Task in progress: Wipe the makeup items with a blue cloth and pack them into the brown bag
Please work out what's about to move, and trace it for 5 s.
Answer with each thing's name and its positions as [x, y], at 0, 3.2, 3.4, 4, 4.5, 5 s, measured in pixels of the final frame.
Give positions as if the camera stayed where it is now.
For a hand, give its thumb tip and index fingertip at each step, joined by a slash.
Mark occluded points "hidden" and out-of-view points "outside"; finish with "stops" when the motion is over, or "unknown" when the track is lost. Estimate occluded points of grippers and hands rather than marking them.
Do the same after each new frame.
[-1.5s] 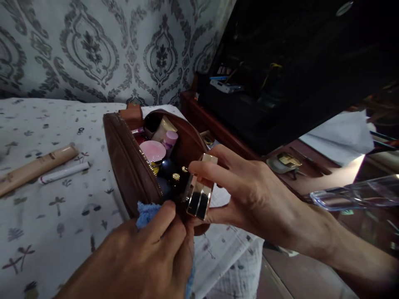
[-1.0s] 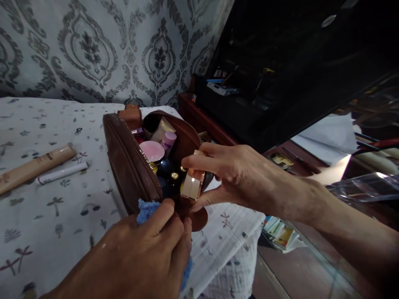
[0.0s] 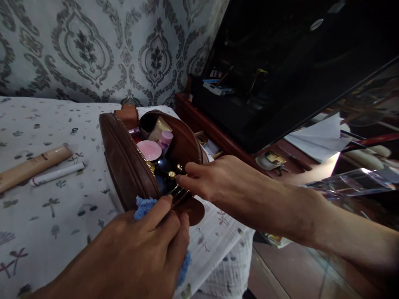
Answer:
blue cloth: [145, 208] [57, 214] [59, 212] [51, 219] [32, 232] [52, 216]
brown makeup bag: [150, 164] [158, 177] stops
left hand: [170, 235]/[181, 220] [37, 190]/[51, 165] [42, 189]/[53, 169] [50, 183]/[52, 178] [50, 220]/[46, 230] [38, 203]/[50, 190]

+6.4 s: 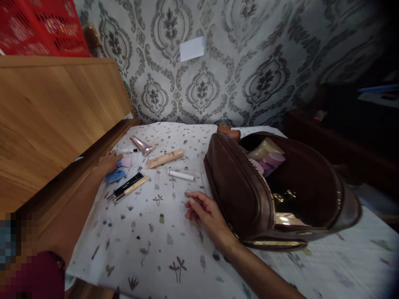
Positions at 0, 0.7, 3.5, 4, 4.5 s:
blue cloth: [116, 175] [153, 194] hidden hidden [249, 214]
pink tube with silver cap: [125, 161] [162, 156] hidden hidden [354, 183]
left hand: [120, 165]/[121, 158] [165, 169]/[160, 167] unknown
right hand: [187, 198]/[185, 198] [186, 203]/[181, 187] unknown

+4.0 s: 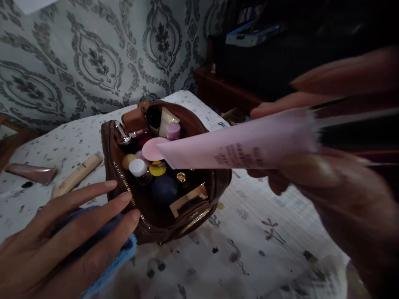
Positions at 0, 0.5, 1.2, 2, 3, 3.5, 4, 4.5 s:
blue cloth: hidden [115, 247] [117, 249] [117, 249] [100, 178] [94, 178] [99, 176] [99, 173]
pink tube with silver cap: hidden hidden [137, 171] [137, 165] [134, 153] [132, 163] [135, 167] [141, 172]
brown makeup bag: hidden [160, 173] [160, 176] [162, 176] [169, 179] [164, 176] stops

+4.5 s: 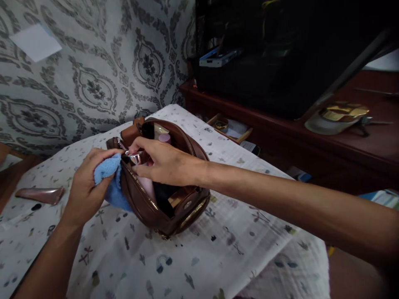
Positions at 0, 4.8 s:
blue cloth: [111, 180] [136, 234]
beige and gold rectangular makeup bottle: [180, 198] [174, 205]
pink tube with silver cap: [143, 176] [138, 165]
brown makeup bag: [163, 179] [145, 177]
left hand: [117, 164]/[123, 153] [131, 238]/[144, 208]
right hand: [134, 169]/[129, 159] [194, 194]/[186, 208]

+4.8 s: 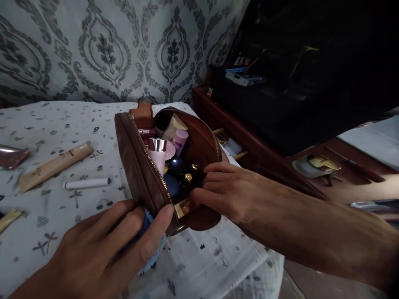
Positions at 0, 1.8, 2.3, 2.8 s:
blue cloth: [150, 237] [139, 229] [122, 279] hidden
beige and gold rectangular makeup bottle: [183, 207] [186, 193] stops
left hand: [135, 238]/[170, 209] [131, 236]/[168, 213] [119, 289]/[144, 263] unknown
right hand: [212, 201]/[199, 214] [208, 173]/[204, 185] [197, 230]/[167, 230] outside

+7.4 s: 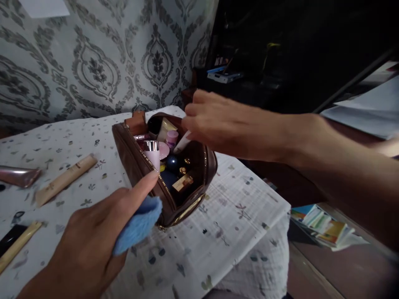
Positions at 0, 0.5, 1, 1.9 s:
blue cloth: [138, 224] [124, 236] [138, 221] [113, 243]
slim white cosmetic stick: [183, 142] hidden hidden [170, 190]
left hand: [129, 222]/[140, 182] [121, 230]/[134, 193] [124, 216]/[149, 183] [107, 238]/[117, 208]

